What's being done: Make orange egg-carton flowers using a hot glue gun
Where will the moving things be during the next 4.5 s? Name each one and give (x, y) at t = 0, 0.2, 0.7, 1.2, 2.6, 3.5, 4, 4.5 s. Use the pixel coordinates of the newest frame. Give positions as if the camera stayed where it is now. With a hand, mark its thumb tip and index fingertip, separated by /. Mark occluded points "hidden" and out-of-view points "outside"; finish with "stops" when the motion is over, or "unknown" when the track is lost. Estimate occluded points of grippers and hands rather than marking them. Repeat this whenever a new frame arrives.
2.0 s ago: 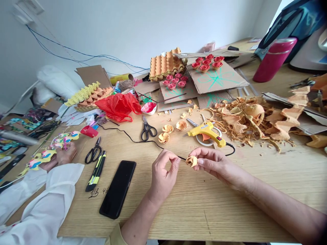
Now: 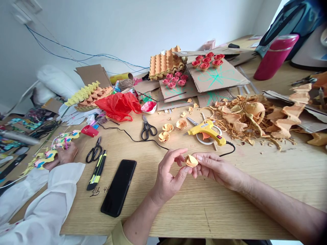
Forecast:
orange egg-carton flower bud: (191, 161) (189, 164) (183, 158) (178, 154) (176, 157) (173, 154) (167, 151) (185, 160)
left hand: (187, 166)/(187, 153) (189, 168)/(187, 160) (186, 162)/(184, 155) (177, 158)/(178, 152) (176, 159)/(179, 154) (172, 157)/(176, 152) (168, 155)/(168, 147) (185, 163)/(186, 158)
right hand: (195, 158)/(192, 170) (196, 156)/(194, 167) (200, 139)/(213, 126) (207, 136)/(213, 127) (208, 144)/(214, 130) (208, 139)/(215, 125) (209, 135)/(217, 128) (191, 163)/(184, 155)

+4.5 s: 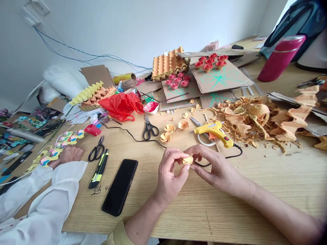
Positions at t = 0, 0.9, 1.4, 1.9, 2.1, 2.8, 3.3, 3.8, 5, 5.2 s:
orange egg-carton flower bud: (188, 161) (188, 161) (184, 158) (181, 157) (180, 157) (184, 159) (180, 156) (181, 157) stops
left hand: (186, 164)/(188, 159) (186, 165)/(189, 161) (182, 161)/(185, 157) (178, 162)/(182, 155) (178, 162)/(181, 155) (181, 162)/(186, 159) (177, 161)/(183, 156) (178, 161)/(184, 156) (179, 162)/(185, 158) (179, 160)/(186, 154)
right hand: (193, 165)/(186, 156) (192, 165)/(189, 163) (192, 163)/(189, 163) (237, 130)/(231, 134) (266, 113)/(264, 119) (190, 170)/(185, 171) outside/(326, 84) (245, 76)/(248, 88) (241, 105)/(236, 110) (227, 111)/(220, 112)

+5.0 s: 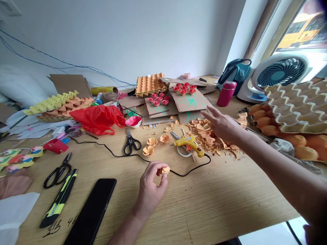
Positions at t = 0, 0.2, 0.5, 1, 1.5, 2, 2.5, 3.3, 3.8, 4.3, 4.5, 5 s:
orange egg-carton flower bud: (165, 170) (166, 169) (166, 157) (168, 164) (168, 164) (168, 164) (168, 163) (167, 164) (167, 164) (167, 164) (167, 164) (169, 161)
left hand: (161, 175)/(167, 170) (162, 173)/(167, 166) (163, 163)/(166, 154) (166, 168)/(169, 162) (167, 167)/(169, 163) (166, 168)/(169, 162) (166, 167)/(169, 162) (166, 168)/(168, 162) (166, 168)/(168, 163) (166, 169)/(169, 162) (165, 168)/(168, 162) (162, 168)/(166, 158)
right hand: (206, 124)/(204, 127) (197, 128)/(192, 128) (173, 156)/(168, 152) (170, 167)/(168, 162) (170, 168)/(169, 164) (171, 167)/(170, 163) (171, 166)/(170, 162) (172, 167)/(168, 162) (172, 167)/(168, 162) (172, 167)/(168, 163) (171, 167)/(168, 164) (172, 165)/(169, 160)

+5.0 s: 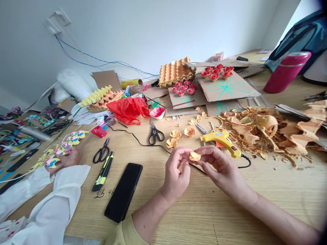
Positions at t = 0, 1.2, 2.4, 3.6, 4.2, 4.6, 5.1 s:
orange egg-carton flower bud: (195, 157) (195, 160) (196, 162) (183, 152) stops
yellow hot glue gun: (221, 139) (221, 139) (221, 139) (218, 129) (212, 134) stops
left hand: (187, 162)/(192, 153) (196, 165)/(195, 158) (197, 166)/(200, 160) (185, 155)/(184, 150) stops
right hand: (198, 162)/(196, 156) (201, 163)/(193, 158) (206, 153)/(201, 153) (218, 142)/(226, 132) (216, 147)/(219, 132) stops

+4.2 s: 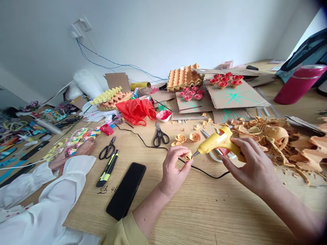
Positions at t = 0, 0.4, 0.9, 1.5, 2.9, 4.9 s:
yellow hot glue gun: (219, 141) (219, 141) (221, 141) (222, 142) (227, 135) (227, 143)
right hand: (222, 154)/(227, 140) (222, 155)/(227, 140) (223, 154)/(229, 139) (225, 153)/(231, 139) (226, 147)/(232, 138) outside

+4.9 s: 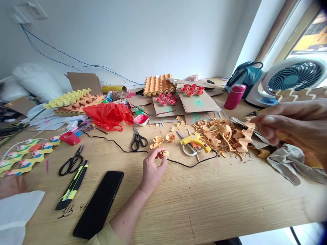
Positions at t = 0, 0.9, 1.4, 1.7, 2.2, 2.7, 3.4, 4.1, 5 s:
orange egg-carton flower bud: (164, 154) (166, 155) (167, 155) (168, 155) (169, 157) (174, 162) (228, 177) (207, 171) (180, 164)
left hand: (163, 156)/(166, 152) (165, 157)/(167, 153) (165, 157)/(168, 153) (165, 158)/(169, 153) (167, 159)/(171, 155) (171, 165)/(176, 161) (227, 180)/(234, 179) (206, 175)/(211, 171) (179, 166)/(182, 162)
right hand: (257, 115)/(254, 124) (230, 121)/(229, 123) unknown

